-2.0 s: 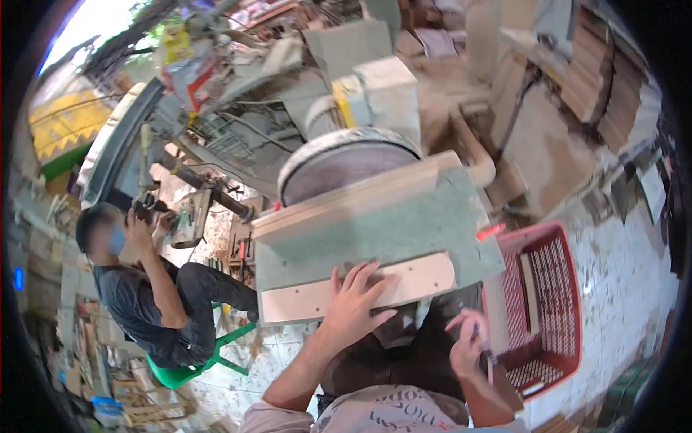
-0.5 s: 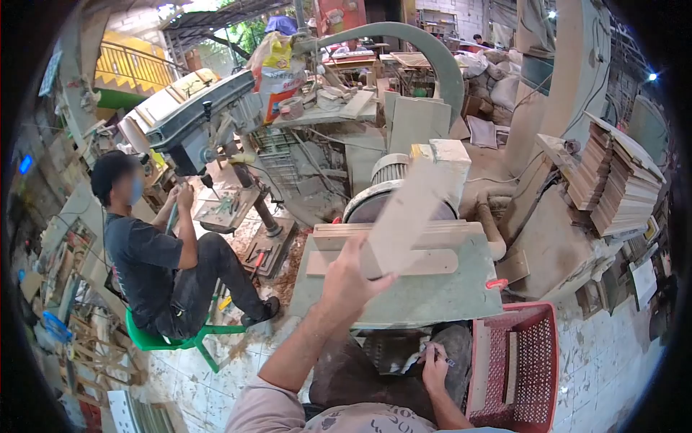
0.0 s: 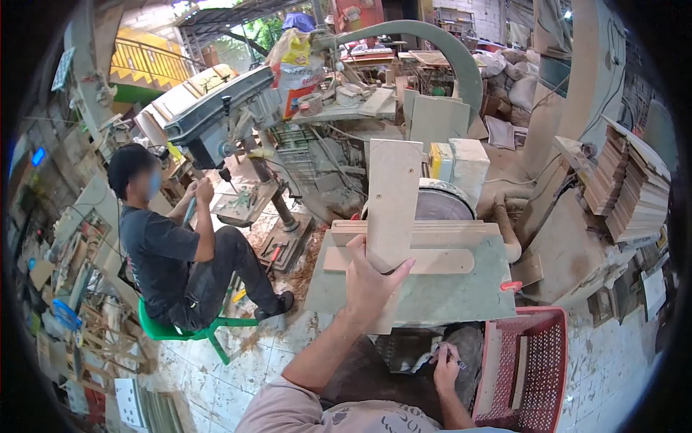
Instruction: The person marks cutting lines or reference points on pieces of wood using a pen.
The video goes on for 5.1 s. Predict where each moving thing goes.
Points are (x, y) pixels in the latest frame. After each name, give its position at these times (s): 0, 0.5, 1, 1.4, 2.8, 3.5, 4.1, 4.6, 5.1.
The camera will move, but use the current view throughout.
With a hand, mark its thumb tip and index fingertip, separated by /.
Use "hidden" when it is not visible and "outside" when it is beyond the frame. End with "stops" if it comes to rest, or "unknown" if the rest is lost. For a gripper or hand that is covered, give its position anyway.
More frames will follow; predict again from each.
black pen: (451, 355) (453, 358) (455, 359) (474, 379) (540, 398) (540, 408) (514, 390) (526, 381) (526, 377)
tapered wooden plank with holes: (389, 229) (410, 246) (395, 251) (435, 274) (535, 364) (523, 367) stops
left hand: (408, 262)/(367, 237) (418, 260)/(395, 241) (386, 228)/(379, 222) (437, 259)/(430, 241) (394, 354)/(396, 343) (397, 357)/(399, 345) (425, 312)/(433, 294) (374, 250)/(380, 227) (375, 243)/(374, 236)
right hand: (443, 347)/(439, 345) (444, 346)/(440, 343) (445, 344)/(440, 341) (460, 369)/(467, 352) (537, 391)/(537, 393) (543, 398)/(541, 401) (523, 379)/(523, 376) (532, 367)/(531, 363) (531, 360)/(531, 355)

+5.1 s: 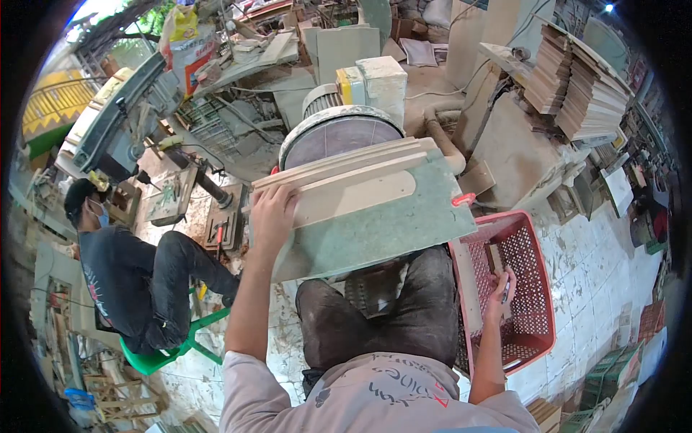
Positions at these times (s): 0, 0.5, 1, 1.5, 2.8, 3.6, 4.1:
black pen: (506, 291) (513, 272) (446, 302) (451, 291) (481, 258) (463, 288) (454, 298)
tapered wooden plank with holes: (344, 179) (375, 259) (368, 278) (390, 225) (360, 244) (339, 247) (315, 243)
left hand: (297, 197)/(293, 189) (332, 244)/(315, 248) (357, 264)/(334, 251) (353, 245)/(342, 226) (260, 255)/(252, 243) (260, 257)/(259, 245) (334, 203)/(339, 201)
right hand: (507, 273)/(505, 267) (509, 247)/(497, 234) (415, 308)/(412, 288) (422, 282)/(420, 273) (460, 235)/(468, 226) (448, 265)/(453, 259) (438, 276)/(445, 267)

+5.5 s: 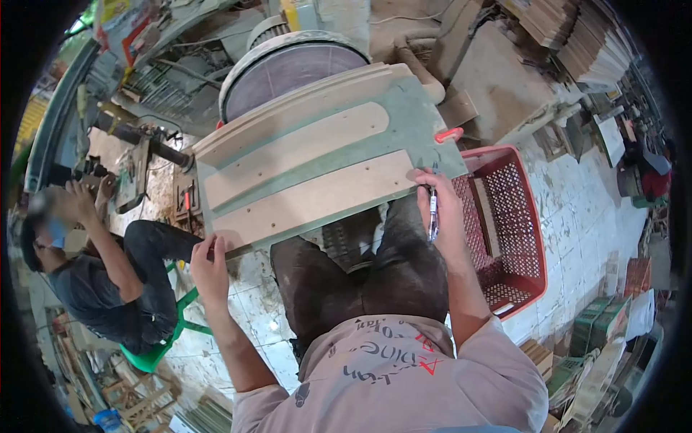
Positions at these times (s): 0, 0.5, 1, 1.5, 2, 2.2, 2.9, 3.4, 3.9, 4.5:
black pen: (434, 211) (430, 214) (436, 215) (440, 199) (427, 186) (425, 178) (420, 176) (421, 178) (422, 177) (450, 170)
wooden template with rounded end: (297, 149) (304, 143) (302, 160) (330, 189) (322, 194) (317, 195) (312, 200) (316, 187) (320, 190) (320, 198)
tapered wooden plank with holes: (316, 199) (321, 198) (313, 202) (322, 217) (317, 223) (313, 223) (315, 225) (303, 221) (304, 225) (329, 217)
left hand: (218, 239)/(213, 237) (259, 186)/(252, 161) (267, 205)/(256, 174) (292, 237)/(287, 205) (284, 240)/(280, 200) (267, 241)/(249, 199) (223, 238)/(215, 228) (219, 241)/(220, 229) (230, 257)/(217, 225) (223, 247)/(209, 224)
right hand: (422, 189)/(421, 179) (422, 189)/(422, 180) (423, 191)/(423, 180) (414, 195)/(424, 159) (402, 201)/(403, 160) (404, 198)/(403, 158) (400, 199)/(396, 158) (399, 197)/(392, 158) (402, 193)/(395, 156) (425, 162)/(427, 149)

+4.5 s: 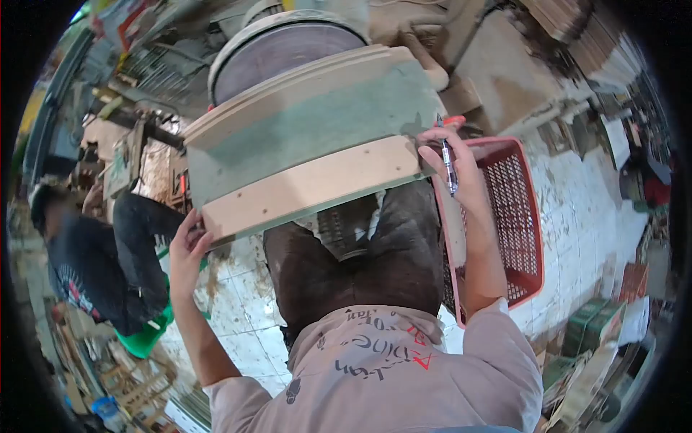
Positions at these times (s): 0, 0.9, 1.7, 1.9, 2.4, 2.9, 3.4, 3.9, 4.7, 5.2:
black pen: (448, 160) (424, 168) (417, 157) (416, 156) (443, 158) (440, 161) (440, 160) (438, 164) (446, 156) (446, 156)
wooden template with rounded end: (311, 184) (302, 187) (285, 195) (283, 196) (287, 192) (286, 191) (288, 190) (292, 191) (326, 175) (330, 172)
tapered wooden plank with holes: (317, 206) (309, 208) (296, 211) (295, 212) (298, 210) (297, 209) (299, 208) stops
left hand: (210, 235)/(197, 210) (216, 242)/(203, 210) (219, 239)/(212, 212) (218, 240)/(212, 211) (200, 227)/(205, 216) (205, 231)/(208, 219) (206, 231)/(207, 218) (205, 228)/(201, 213) (389, 182)/(392, 152) (389, 181)/(390, 153)
right hand: (421, 151)/(424, 137) (407, 186)/(403, 145) (414, 178)/(399, 145) (414, 178)/(400, 145) (417, 143)/(421, 140) (414, 145)/(419, 142) (414, 145)/(420, 142) (411, 148)/(418, 146) (430, 133)/(431, 133) (428, 135)/(428, 133)

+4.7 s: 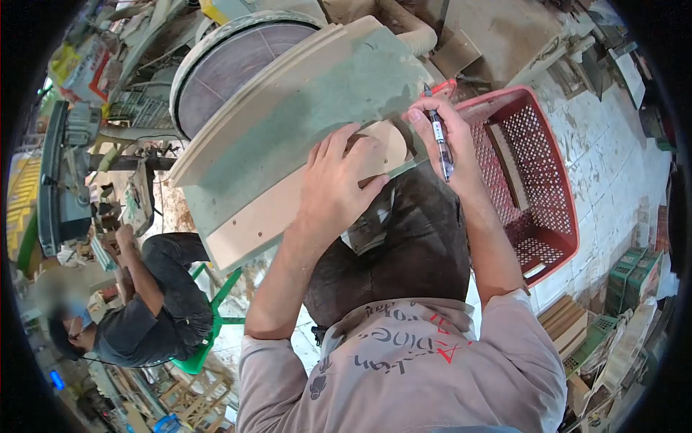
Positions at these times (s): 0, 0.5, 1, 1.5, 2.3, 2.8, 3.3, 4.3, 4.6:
wooden template with rounded end: (303, 193) (307, 187) (293, 203) (270, 220) (279, 213) (270, 218) (276, 210) (285, 205) (299, 197)
tapered wooden plank with holes: (301, 220) (301, 220) (301, 220) (301, 220) (301, 220) (301, 220) (296, 220) (305, 220) (314, 213)
left hand: (379, 179)/(374, 145) (379, 177)/(372, 146) (382, 179)/(372, 149) (311, 226)/(288, 187) (275, 237)/(268, 208) (200, 245)/(192, 230) (216, 257)/(218, 248) (216, 255)/(216, 244) (223, 243)/(211, 230)
right hand: (413, 113)/(416, 111) (411, 116)/(412, 112) (410, 115)/(411, 111) (414, 111)/(412, 108) (410, 112)/(410, 113) (413, 112)/(413, 110) (412, 116)/(414, 113) (400, 131)/(405, 121) (402, 124)/(408, 115)

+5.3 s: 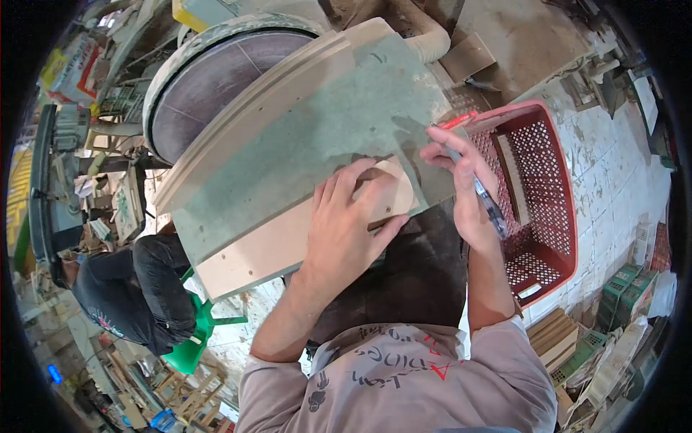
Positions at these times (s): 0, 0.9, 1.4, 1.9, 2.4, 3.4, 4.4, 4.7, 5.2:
black pen: (481, 193) (455, 137) (446, 134) (456, 139) (460, 149) (481, 187) (474, 197) (475, 207) (475, 194)
wooden template with rounded end: (303, 231) (319, 223) (318, 226) (319, 224) (320, 219) (327, 216) stops
right hand: (462, 155)/(434, 132) (406, 156)/(411, 149) (396, 155)/(403, 148) (401, 157)/(407, 153) (404, 161)/(412, 156) (433, 188)/(439, 177) (425, 194)/(432, 179) (425, 200)/(432, 185) (426, 187)/(430, 177)

